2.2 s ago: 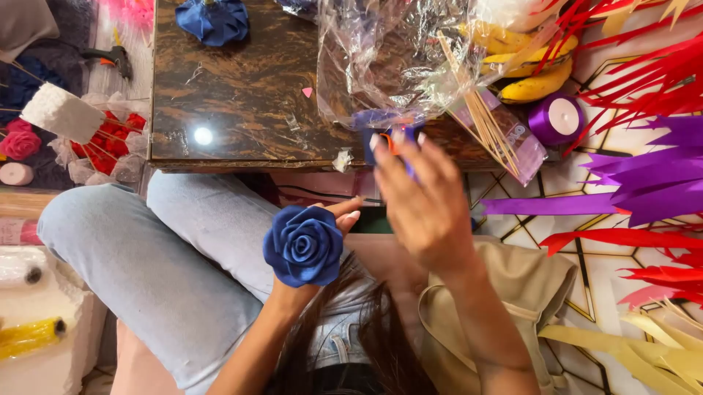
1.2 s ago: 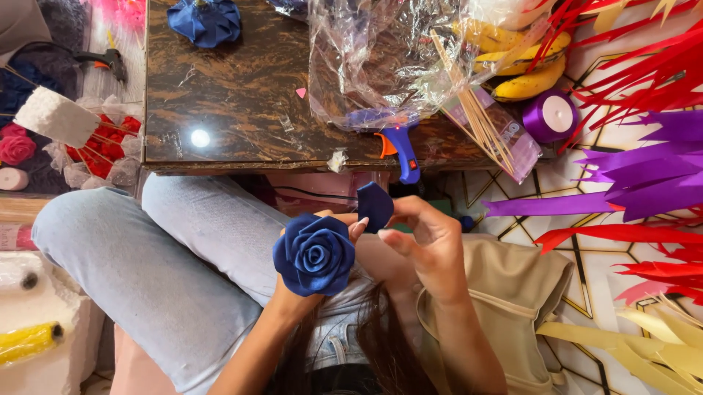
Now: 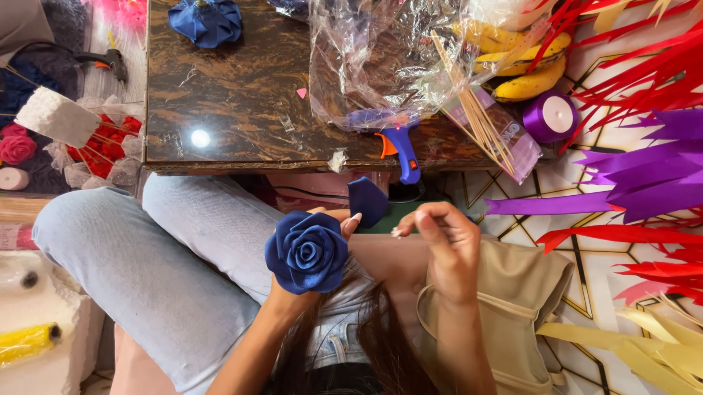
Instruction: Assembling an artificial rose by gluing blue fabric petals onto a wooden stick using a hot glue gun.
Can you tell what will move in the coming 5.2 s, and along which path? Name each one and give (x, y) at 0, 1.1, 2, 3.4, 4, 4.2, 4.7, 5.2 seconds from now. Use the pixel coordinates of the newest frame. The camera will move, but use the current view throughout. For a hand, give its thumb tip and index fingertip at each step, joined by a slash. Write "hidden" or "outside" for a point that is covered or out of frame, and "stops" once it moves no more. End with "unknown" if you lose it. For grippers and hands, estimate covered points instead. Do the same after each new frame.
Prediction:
blue fabric rose on a wooden stick: (306, 252) (303, 252) (320, 255) (327, 260) (322, 252) (323, 252) (318, 250) (295, 242)
blue fabric petal: (368, 201) (364, 202) (379, 240) hidden hidden hidden (377, 220) (367, 217)
left hand: (358, 243)/(340, 251) (353, 241)/(337, 248) (355, 240)/(341, 247) (351, 238)/(337, 245) (345, 232)/(333, 239) (344, 232)/(332, 239) (344, 236)/(331, 243) (348, 224)/(335, 231)
right hand: (424, 215)/(414, 223) (459, 207)/(462, 202) (386, 235)/(384, 222) (391, 239)/(352, 234) (383, 241)/(345, 233) (380, 244)/(346, 234) (388, 224)/(387, 215) (350, 231)/(357, 232)

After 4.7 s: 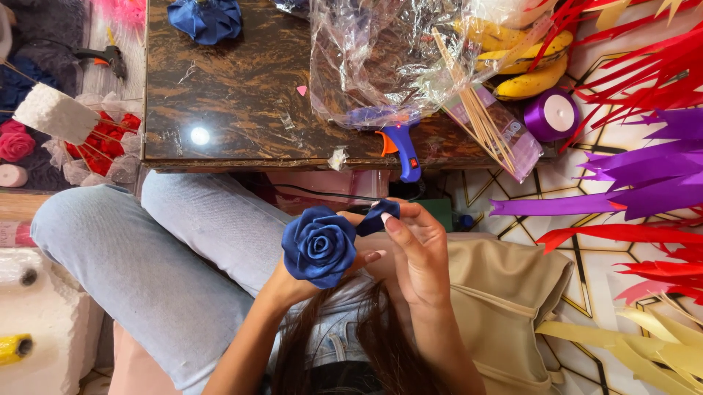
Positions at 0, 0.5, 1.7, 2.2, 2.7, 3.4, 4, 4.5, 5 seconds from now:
blue fabric rose on a wooden stick: (319, 247) (296, 239) (280, 225) (281, 227) (280, 231) (276, 232) (266, 231) (258, 231) (252, 232)
blue hot glue gun with orange trigger: (397, 133) (397, 133) (420, 171) (408, 180) (407, 180) (410, 175) (412, 179) (414, 183) (414, 186)
blue fabric petal: (378, 217) (368, 214) (338, 205) (338, 208) (338, 210) (335, 210) (326, 206) (320, 205) (313, 204)
left hand: (345, 233)/(332, 240) (349, 222)/(336, 228) (339, 220)/(327, 227) (339, 221)/(327, 228) (337, 224)/(326, 230) (335, 223)/(324, 230) (329, 217)/(319, 224) (322, 218)/(313, 224) (323, 212)/(314, 219)
right hand: (389, 221)/(388, 212) (351, 228)/(358, 229) (401, 188)/(420, 176) (386, 191)/(413, 175) (388, 191)/(418, 175) (396, 187)/(423, 173) (398, 194)/(426, 178) (400, 197)/(425, 181) (402, 199)/(426, 184)

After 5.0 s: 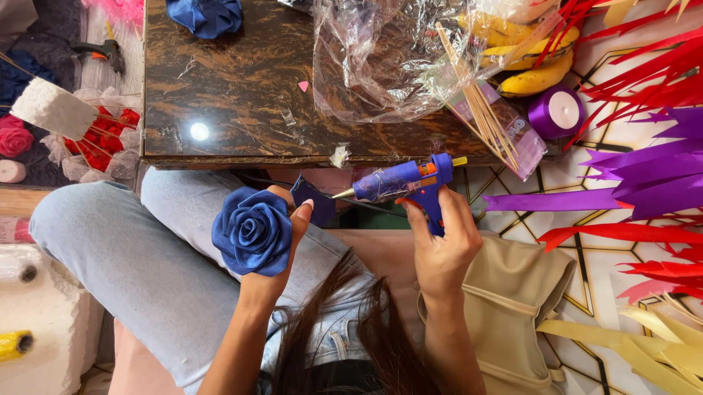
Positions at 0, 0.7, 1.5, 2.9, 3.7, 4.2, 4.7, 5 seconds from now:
blue fabric rose on a wooden stick: (252, 230) (248, 231) (252, 231) (277, 247) (293, 251) (307, 240) (315, 241) (317, 241)
blue hot glue gun with orange trigger: (415, 184) (414, 189) (407, 138) (414, 136) stops
blue fabric petal: (313, 202) (309, 200) (313, 200) (376, 197) (352, 230) (354, 231) (353, 233) hidden
left hand: (324, 211)/(314, 217) (319, 212)/(309, 218) (322, 209)/(312, 216) (335, 211)/(325, 205) (335, 203)/(331, 187) (346, 199)/(351, 191) (354, 206)/(356, 198) (356, 212)/(356, 205)
right hand: (403, 197)/(427, 182) (401, 203)/(421, 190) (396, 154)/(426, 143) (383, 207)/(380, 194) (363, 232)/(353, 223) (362, 227)/(353, 215) (359, 236)/(351, 222) (356, 239)/(348, 223)

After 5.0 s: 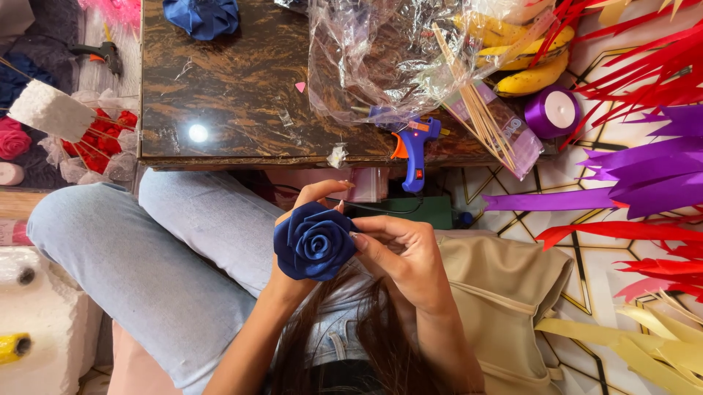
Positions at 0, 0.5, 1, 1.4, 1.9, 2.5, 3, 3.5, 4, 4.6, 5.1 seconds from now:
left hand: (355, 213)/(355, 206) (361, 220)/(357, 214) (365, 228)/(357, 221) (367, 235)/(357, 227) (368, 243)/(355, 233) (358, 249)/(354, 220) (358, 253)/(346, 235) (354, 209)/(339, 203) (354, 214)/(340, 204) (352, 225)/(339, 212) (346, 209)/(335, 210)
right hand: (354, 240)/(347, 224) (353, 244)/(343, 226) (360, 241)/(344, 230) (377, 222)/(342, 227) (360, 256)/(343, 236) (357, 256)/(340, 235) (373, 232)/(343, 227) (367, 228)/(334, 232) (337, 237)/(328, 228) (339, 232)/(329, 224) (313, 262)/(319, 274)

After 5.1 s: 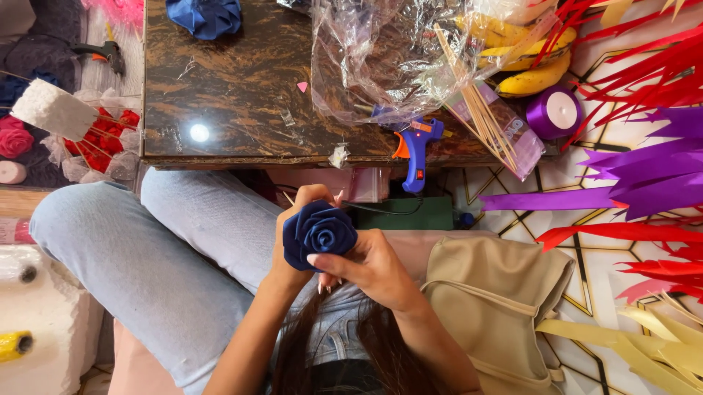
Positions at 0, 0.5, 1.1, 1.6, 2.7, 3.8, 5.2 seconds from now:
blue fabric rose on a wooden stick: (320, 236) (316, 234) (320, 227) hidden (338, 254) (288, 230) (297, 233)
left hand: (347, 209)/(336, 210) (347, 214)/(343, 217) (346, 227)/(339, 224) (343, 248)/(334, 237) (368, 260)/(356, 249) (334, 222)/(339, 213) (337, 224)/(338, 214)
right hand: (314, 262)/(319, 274) (317, 263)/(321, 273) (369, 213)/(360, 213) (258, 252)/(265, 224) (318, 207)/(292, 204) (391, 24)/outside (427, 61)/(420, 44)

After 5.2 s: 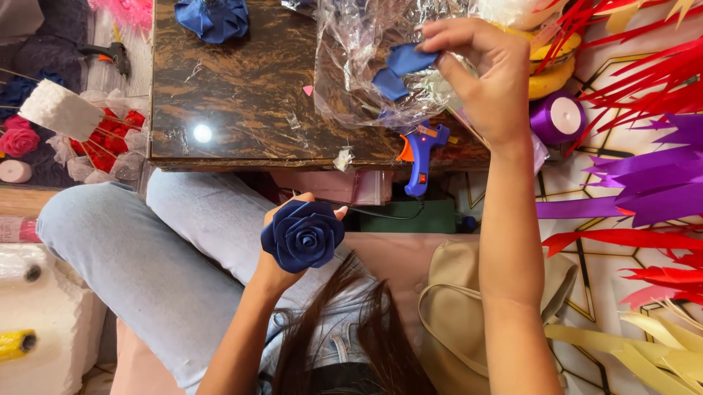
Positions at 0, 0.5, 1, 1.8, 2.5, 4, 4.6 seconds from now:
blue fabric rose on a wooden stick: (302, 235) (316, 191) (312, 197) (313, 221) (319, 235) (283, 231) (267, 221)
blue fabric petal: (411, 58) (399, 78) (411, 86) (370, 202) hidden (354, 202) (332, 206)
blue fabric petal: (390, 84) (377, 76) (389, 79) stops
left hand: (342, 227)/(343, 217) (359, 195)/(359, 186) (356, 198)/(354, 189) (348, 203)/(342, 195) (347, 210)/(339, 204) (330, 215)/(319, 211) (322, 208)/(302, 228)
right hand: (435, 66)/(429, 49) (421, 94)/(410, 84) (418, 94)/(428, 23) (383, 201)/(376, 184) (391, 215)/(348, 214) (365, 205)/(368, 206) (401, 170)/(440, 163)

